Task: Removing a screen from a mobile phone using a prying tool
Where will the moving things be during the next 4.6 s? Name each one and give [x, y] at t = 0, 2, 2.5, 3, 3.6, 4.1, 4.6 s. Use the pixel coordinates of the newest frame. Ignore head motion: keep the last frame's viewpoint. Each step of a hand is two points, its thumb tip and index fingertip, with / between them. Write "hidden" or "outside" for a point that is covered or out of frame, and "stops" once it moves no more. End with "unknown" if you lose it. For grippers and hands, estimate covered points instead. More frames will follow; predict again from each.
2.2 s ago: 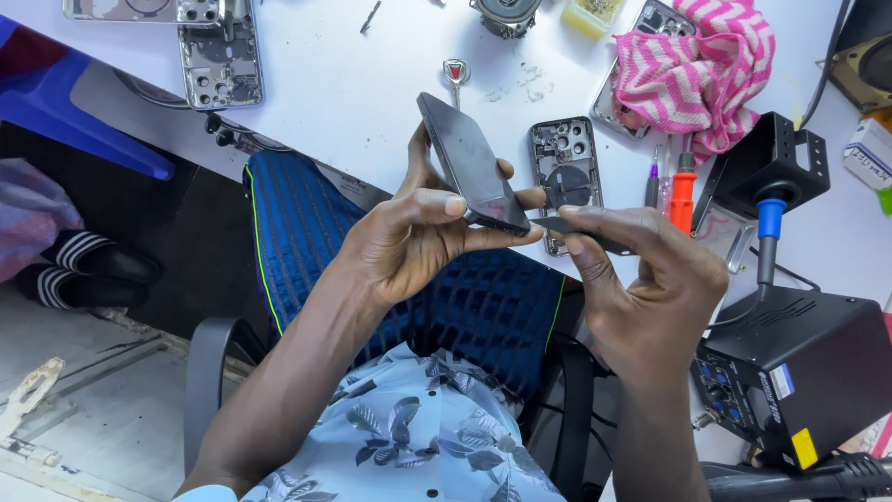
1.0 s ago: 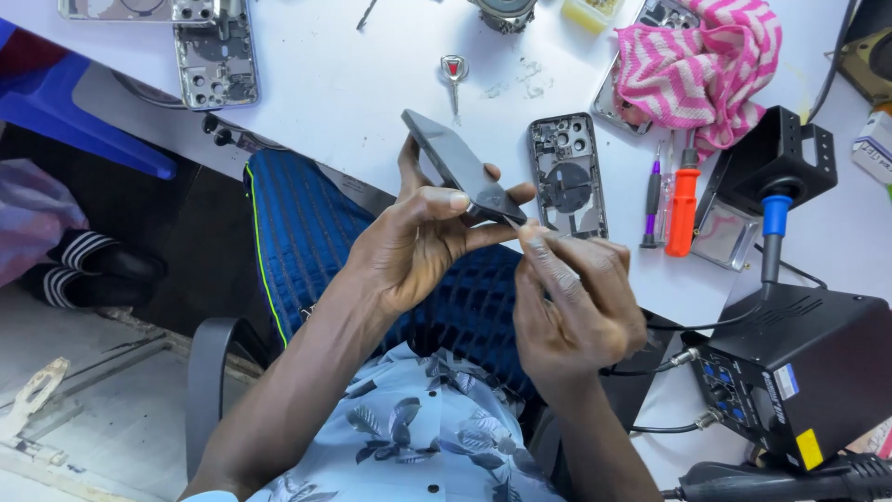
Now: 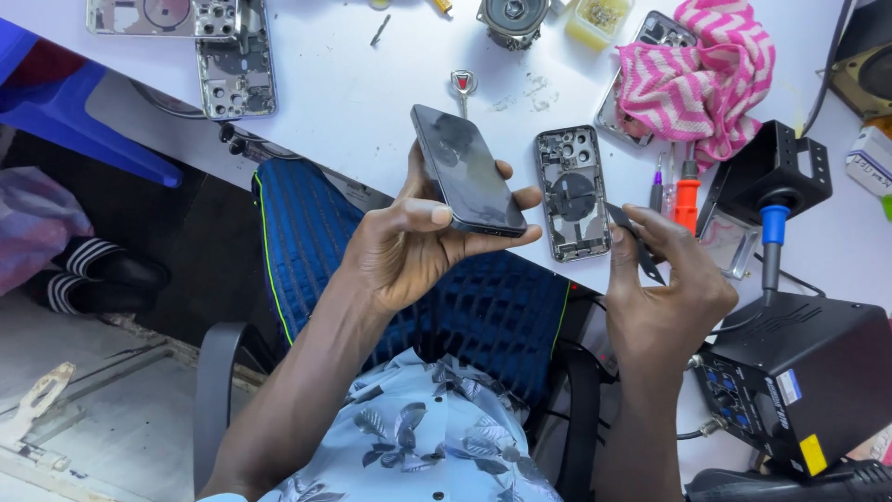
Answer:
black smartphone: [468, 170] [499, 154] [476, 142] [473, 138] [461, 139] [475, 145] [499, 167]
flat metal prying tool: [634, 241] [608, 220] stops
left hand: [450, 218]/[450, 116] [503, 148]/[497, 95] [476, 134]/[464, 62] [472, 120]/[468, 67] [424, 101]/[492, 107] [429, 100]/[505, 121] [465, 127]/[514, 124]
right hand: [622, 226]/[630, 209] outside [372, 441]/[401, 444] [312, 344]/[340, 346] [563, 232]/[548, 212] [622, 223]/[623, 213] [518, 237]/[521, 239]

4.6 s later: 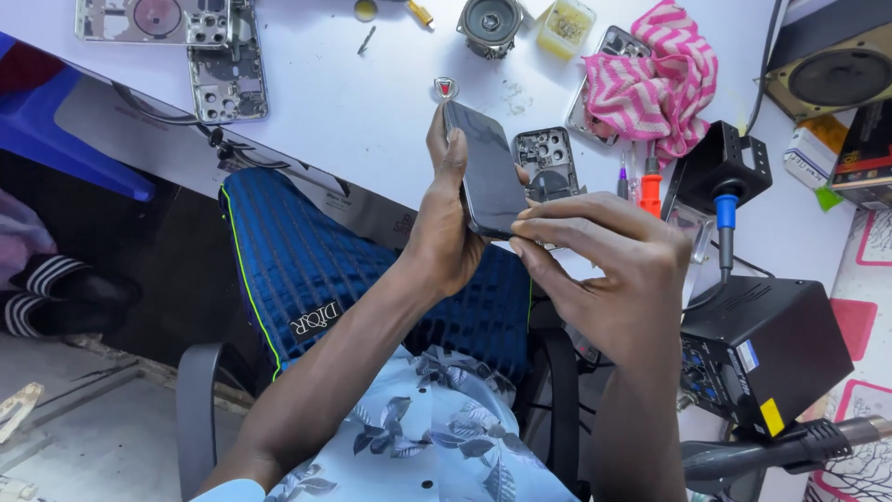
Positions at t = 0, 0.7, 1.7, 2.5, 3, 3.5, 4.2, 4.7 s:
black smartphone: [486, 170] [473, 184] [481, 192] [513, 154] [491, 252] [453, 219] [513, 215] [511, 208]
flat metal prying tool: [586, 219] [586, 219] [586, 219] [586, 219] [586, 219] [586, 219] [584, 291] [597, 277]
left hand: [455, 133]/[498, 131] [445, 148]/[439, 108] [457, 160]/[449, 111] [517, 191]/[506, 91] [496, 226]/[513, 154] [512, 234]/[453, 163] [559, 267]/[500, 151] [559, 247]/[502, 147]
right hand: [510, 230]/[514, 232] [490, 246]/[491, 243] [489, 264]/[493, 250] [546, 198]/[561, 157] [552, 242]/[513, 231] [524, 284]/[475, 252] [567, 275]/[583, 261] [600, 291]/[597, 272]

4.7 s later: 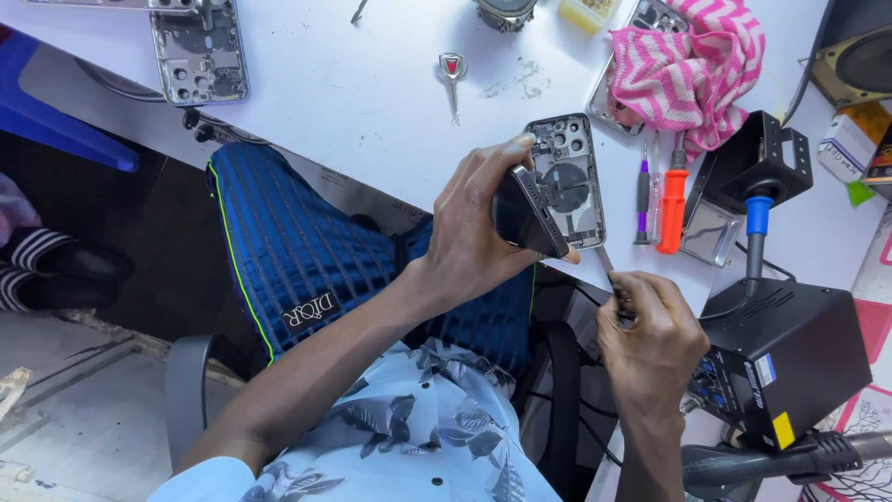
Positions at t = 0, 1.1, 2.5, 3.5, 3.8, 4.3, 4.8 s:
black smartphone: [528, 212] [550, 174] [542, 168] [541, 175] [541, 176] [535, 175] [535, 180]
flat metal prying tool: [613, 279] [719, 222] [655, 191] [619, 179] [615, 179] [611, 180] [613, 191]
left hand: [579, 256]/[521, 143] [577, 212]/[515, 115] [565, 193]/[526, 148] [565, 194]/[540, 163] [563, 193]/[536, 164] [559, 194]/[527, 165] [558, 201]/[528, 172]
right hand: [616, 293]/[615, 274] [777, 243]/[757, 220] [651, 228]/[657, 210] [630, 197]/[627, 202] [625, 199]/[624, 199] [620, 194]/[617, 192] [622, 197]/[611, 192]

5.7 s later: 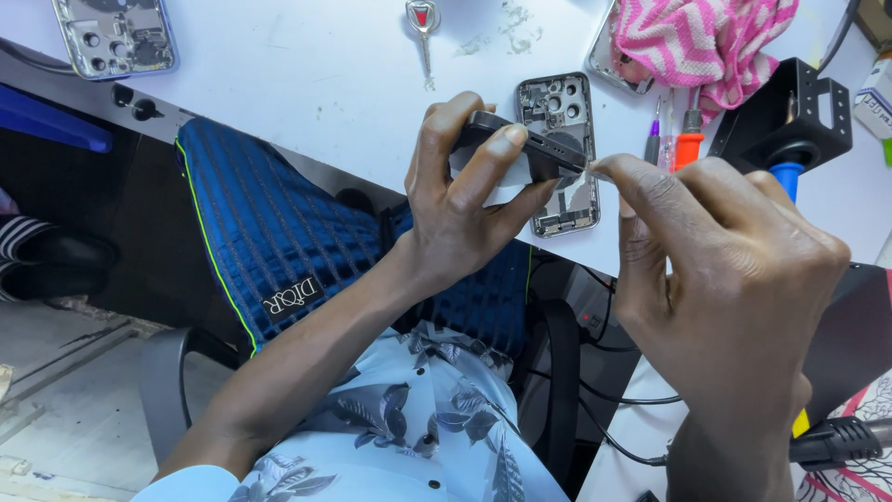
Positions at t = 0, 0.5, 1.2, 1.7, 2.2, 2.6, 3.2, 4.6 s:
black smartphone: [521, 149] [528, 144] [522, 144] [522, 145] [524, 141] [526, 139] [536, 133] [534, 128]
flat metal prying tool: [588, 169] [606, 170] [599, 174] [601, 172] [601, 170] [602, 169] [637, 181] [595, 148]
left hand: [551, 172]/[510, 140] [571, 179]/[516, 140] [571, 181]/[532, 155] [561, 168]/[544, 127] [570, 175]/[566, 135] [578, 167]/[569, 124] [582, 158]/[577, 116] [581, 154]/[581, 109]
right hand: [646, 182]/[602, 172] [646, 176]/[617, 158] [644, 178]/[604, 176] [646, 176]/[608, 168] [656, 179]/[606, 161] [648, 174]/[611, 162] [658, 187]/[640, 148] [613, 190]/[603, 155]

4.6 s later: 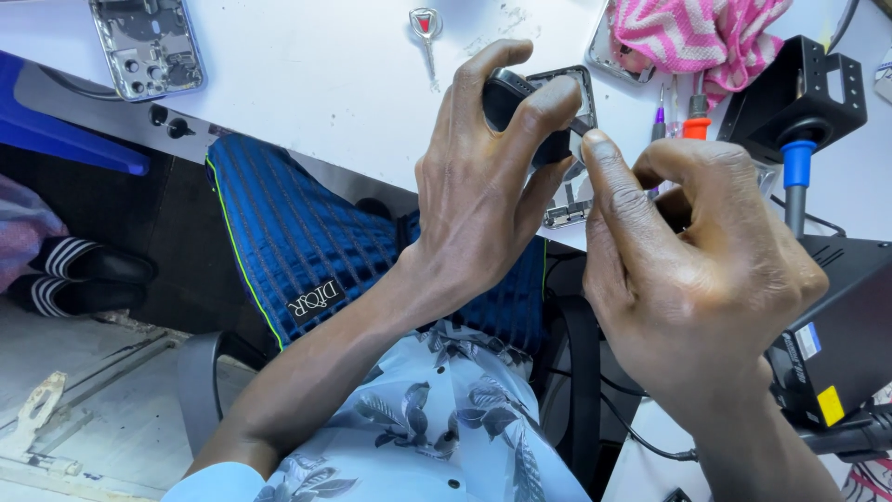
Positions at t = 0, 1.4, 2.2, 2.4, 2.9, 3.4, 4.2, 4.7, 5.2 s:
black smartphone: [527, 117] [530, 116] [522, 121] [521, 125] [517, 126] [518, 122] [499, 110] stops
flat metal prying tool: [581, 128] [640, 161] [656, 173] [657, 178] [695, 185] [642, 125] hidden hidden hidden
left hand: [576, 140]/[569, 94] [582, 145]/[576, 99] [575, 142]/[567, 108] [571, 150]/[566, 121] [565, 137]/[545, 112] [573, 129]/[550, 95] [549, 124]/[518, 86] [503, 175]/[524, 83] [491, 180]/[518, 90]
right hand: [601, 167]/[589, 134] [606, 133]/[593, 117] [601, 144]/[589, 112] [600, 152]/[587, 120] [660, 141]/[647, 112] [614, 105]/[619, 87] [556, 115]/[555, 103] [550, 124]/[553, 100] [537, 134]/[546, 114]

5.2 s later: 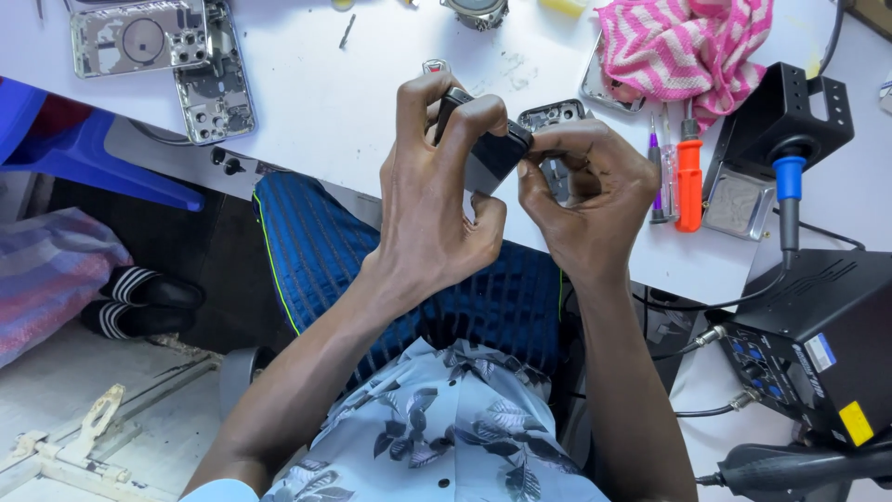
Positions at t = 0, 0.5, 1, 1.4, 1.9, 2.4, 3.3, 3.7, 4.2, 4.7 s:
black smartphone: [485, 139] [484, 138] [478, 154] [477, 152] [489, 157] [491, 160] [542, 151] [521, 168] [510, 175] [495, 169]
left hand: [484, 201]/[500, 125] [517, 163]/[497, 128] [517, 177]/[502, 135] [521, 181]/[507, 143] [536, 189]/[522, 147] [526, 186]/[531, 149] [516, 209]/[441, 129] [529, 178]/[442, 110] [559, 248]/[452, 104] [551, 232]/[436, 82]
right hand: [526, 161]/[531, 144] [521, 167]/[528, 156] [536, 159]/[526, 137] [529, 165]/[507, 127] [483, 131]/[482, 117] [488, 132]/[473, 128] [638, 135]/[619, 100] [608, 231]/[597, 201] [602, 262]/[574, 247] [554, 270]/[557, 251]

